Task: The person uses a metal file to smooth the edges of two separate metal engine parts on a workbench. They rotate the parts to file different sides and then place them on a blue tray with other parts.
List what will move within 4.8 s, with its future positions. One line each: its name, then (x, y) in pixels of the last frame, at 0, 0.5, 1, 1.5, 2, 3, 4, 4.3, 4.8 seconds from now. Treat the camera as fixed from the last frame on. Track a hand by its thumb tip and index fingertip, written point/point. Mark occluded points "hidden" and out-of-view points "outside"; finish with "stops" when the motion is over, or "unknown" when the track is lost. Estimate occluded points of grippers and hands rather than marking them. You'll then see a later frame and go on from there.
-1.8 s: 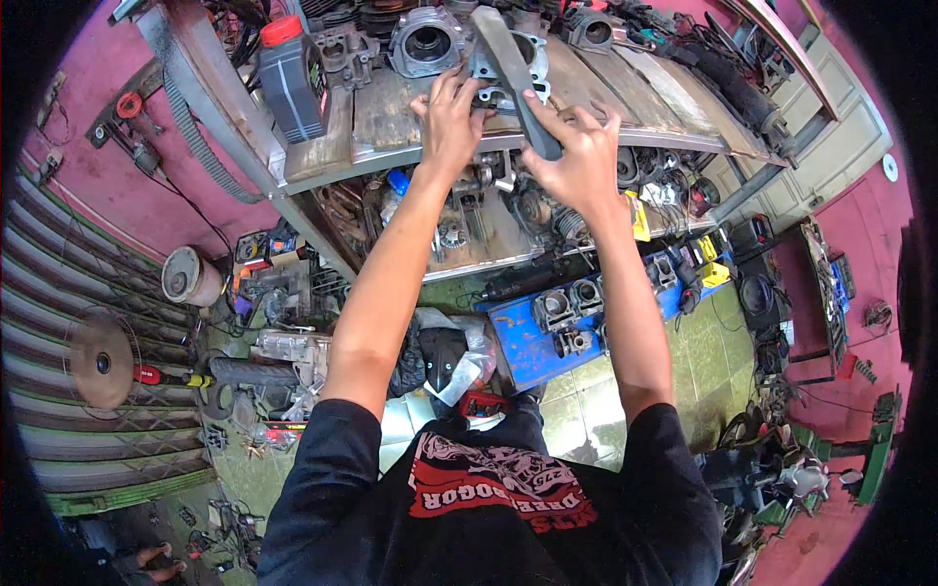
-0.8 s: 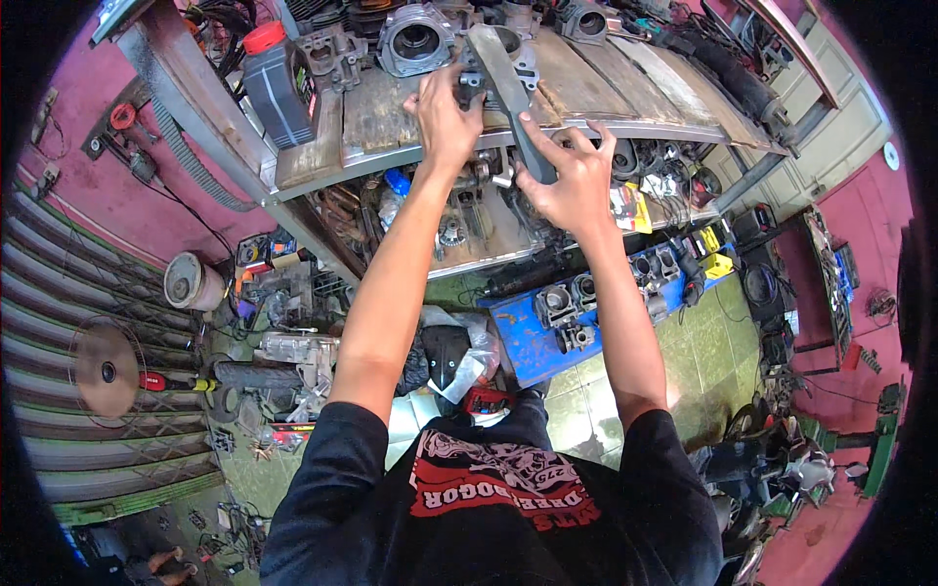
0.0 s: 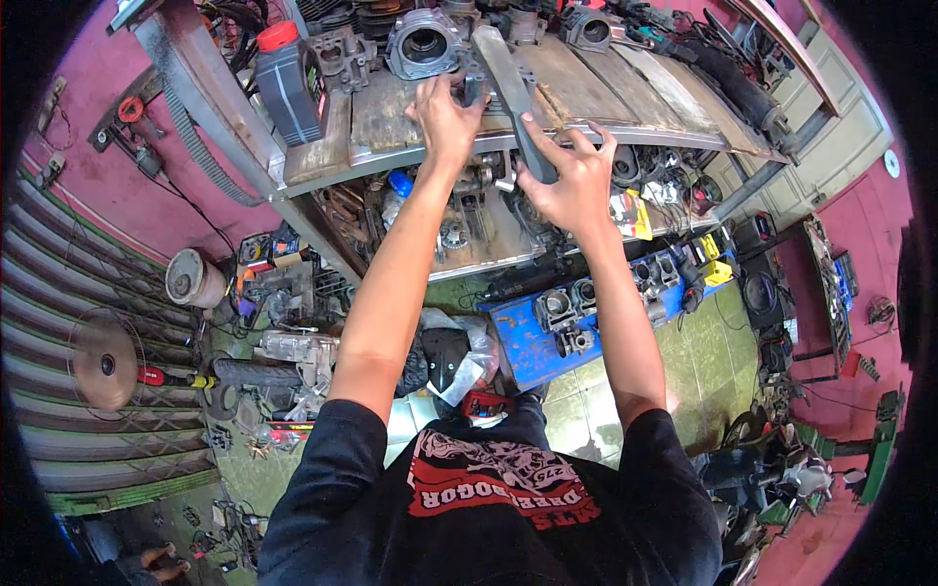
dark-handled wire brush: (514, 100) (505, 93) (508, 109) (504, 98) (507, 112) (531, 134) (548, 140) (553, 139) (504, 127)
left hand: (486, 96)/(459, 77) (488, 110)/(462, 91) (485, 113)/(462, 90) (485, 110)/(468, 81) (474, 111)/(461, 90) (484, 114)/(464, 92) (489, 111)/(476, 89) (489, 113)/(473, 89) (474, 113)/(469, 94)
right hand: (523, 169)/(523, 117) (518, 159)/(512, 107) (527, 181)/(519, 131) (524, 162)/(515, 113) (514, 181)/(514, 130) (518, 203)/(535, 155) (516, 179)/(554, 143) (518, 182)/(557, 144) (486, 196)/(505, 142)

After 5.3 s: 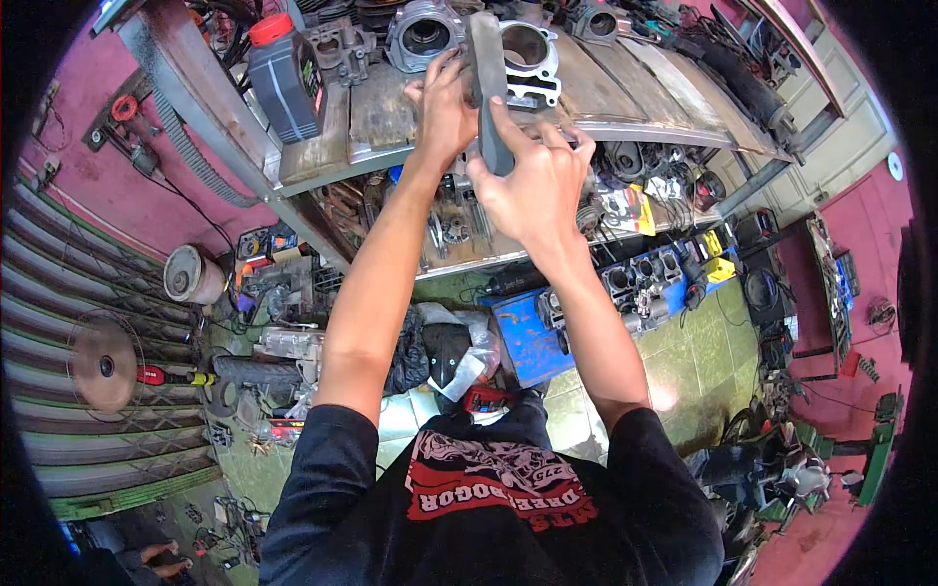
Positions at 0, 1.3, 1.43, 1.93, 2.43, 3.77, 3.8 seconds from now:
dark-handled wire brush: (491, 91) (542, 70) (550, 70) (560, 107) (582, 91) hidden hidden
finned silver cylinder block: (520, 64) (507, 60) (508, 60) (509, 63) (508, 64) (498, 78) (495, 76)
left hand: (492, 97)/(485, 73) (496, 106)/(475, 86) (496, 107)/(475, 85) (493, 108)/(469, 86) (493, 109)/(467, 84) (478, 41)/(453, 27) (476, 37)/(453, 23)
right hand: (476, 150)/(492, 91) (526, 136)/(548, 82) (530, 142)/(551, 91) (540, 155)/(566, 113) (563, 141)/(583, 102) (516, 42)/(527, 23) (506, 39)/(516, 23)

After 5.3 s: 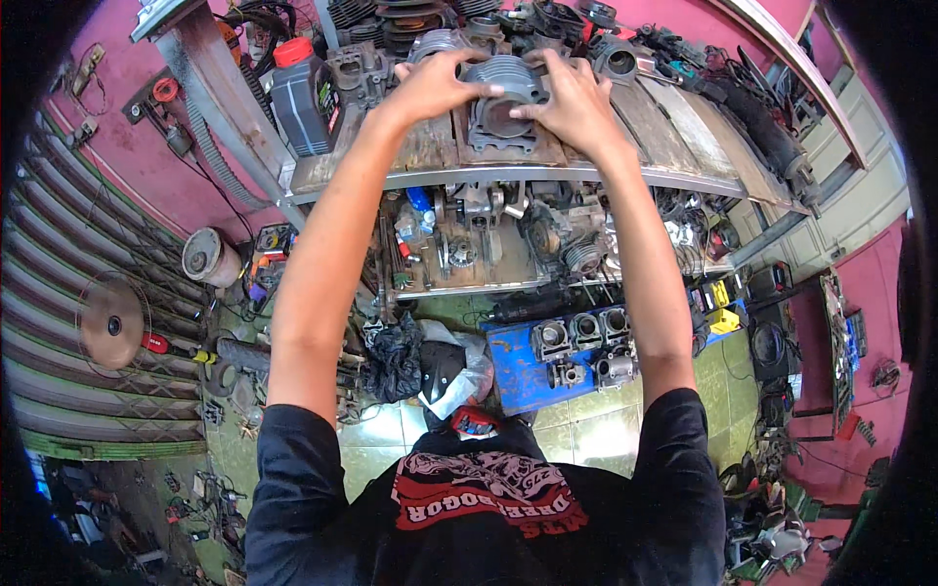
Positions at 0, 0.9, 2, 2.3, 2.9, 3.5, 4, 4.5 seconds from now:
finned silver cylinder block: (501, 103) (494, 106) (447, 117) (444, 124) (426, 114) (426, 116) (421, 116) (428, 113)
left hand: (498, 100)/(482, 55) (468, 129)/(477, 71) (414, 135)/(404, 86) (461, 150)/(411, 99) (406, 137)/(391, 100) (403, 133)/(408, 101) (399, 136)/(402, 105) (411, 130)/(426, 103)
right hand: (516, 113)/(533, 63) (525, 126)/(520, 74) (486, 124)/(468, 91) (466, 129)/(459, 102) (461, 134)/(449, 100) (453, 130)/(447, 102) (450, 135)/(458, 104) (446, 140)/(463, 118)

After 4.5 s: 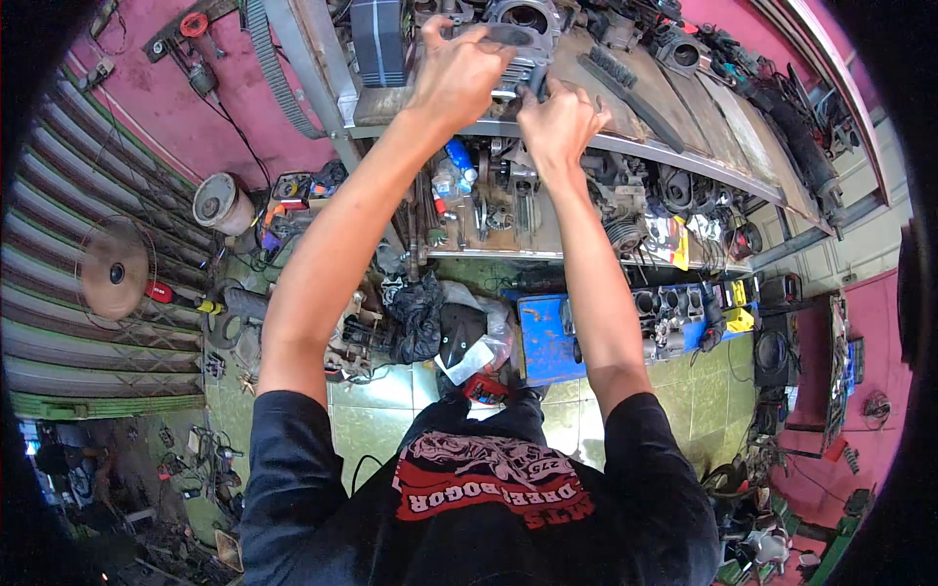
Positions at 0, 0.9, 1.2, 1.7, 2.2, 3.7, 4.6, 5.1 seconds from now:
finned silver cylinder block: (510, 63) (512, 60) (501, 65) (500, 68) (470, 70) (456, 59) stops
left hand: (491, 77)/(511, 53) (501, 69)/(474, 12) (505, 79)/(487, 31) (482, 91)/(489, 30) (445, 104)/(472, 56) (410, 82)/(437, 48) (415, 85)/(434, 48) (413, 77)/(432, 48)
right hand: (524, 94)/(543, 75) (533, 45)/(506, 25) (522, 51)/(513, 22) (493, 107)/(530, 57) (492, 109)/(485, 55) (484, 75)/(475, 53) (479, 83)/(476, 49) (476, 85)/(475, 48)

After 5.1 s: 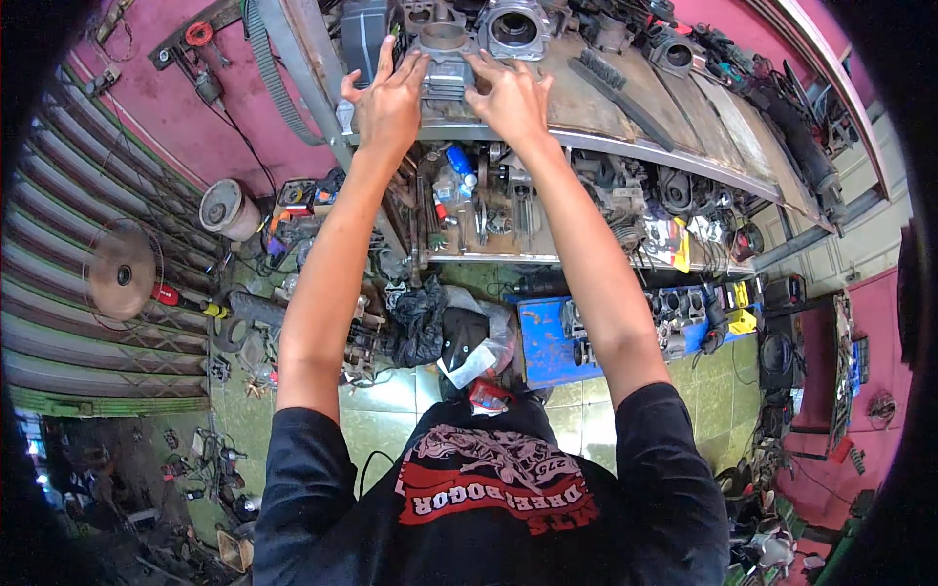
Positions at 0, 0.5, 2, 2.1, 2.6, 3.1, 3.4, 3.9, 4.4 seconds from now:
small metal carburetor: hidden (664, 332) (664, 332) (664, 332) (662, 334) (664, 326) (626, 328) (549, 353) (539, 352)
left hand: (407, 86)/(424, 58) (539, 251)/(542, 239) (624, 381)/(624, 355) (628, 376)/(627, 350) (642, 333)/(654, 317) (645, 332)/(658, 312) (608, 346)/(615, 315) (539, 370)/(530, 348) (535, 371)/(524, 349)
right hand: (468, 92)/(466, 56) (545, 252)/(544, 240) (625, 380)/(640, 350) (632, 375)/(647, 352) (644, 349)/(657, 330) (648, 341)/(665, 323) (613, 346)/(627, 324) (545, 375)/(544, 350) (545, 369)/(544, 350)

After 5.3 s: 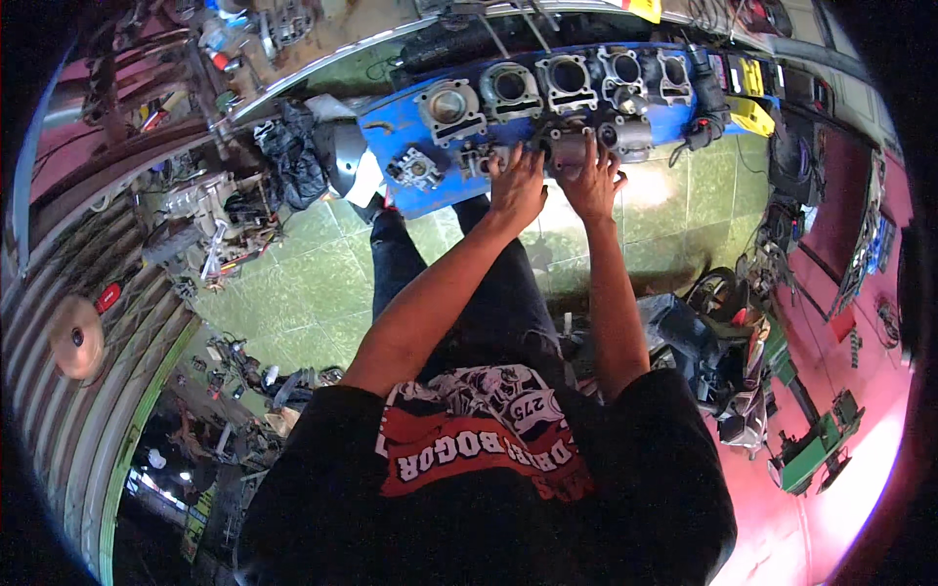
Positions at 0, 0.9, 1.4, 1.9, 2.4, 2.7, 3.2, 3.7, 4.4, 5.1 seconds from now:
silver cylinder head with four bolt holes: (566, 151) (570, 154) (581, 170) (460, 122) (177, 111) hidden hidden hidden hidden hidden
left hand: (543, 189)/(540, 149) (560, 187)/(549, 144) (558, 205)/(563, 155) (437, 174)/(427, 107) (232, 190)/(139, 146) unknown
right hand: (558, 171)/(590, 131) (586, 186)/(580, 142) (588, 207)/(597, 156) (500, 173)/(478, 110) (292, 154)/(166, 130) unknown

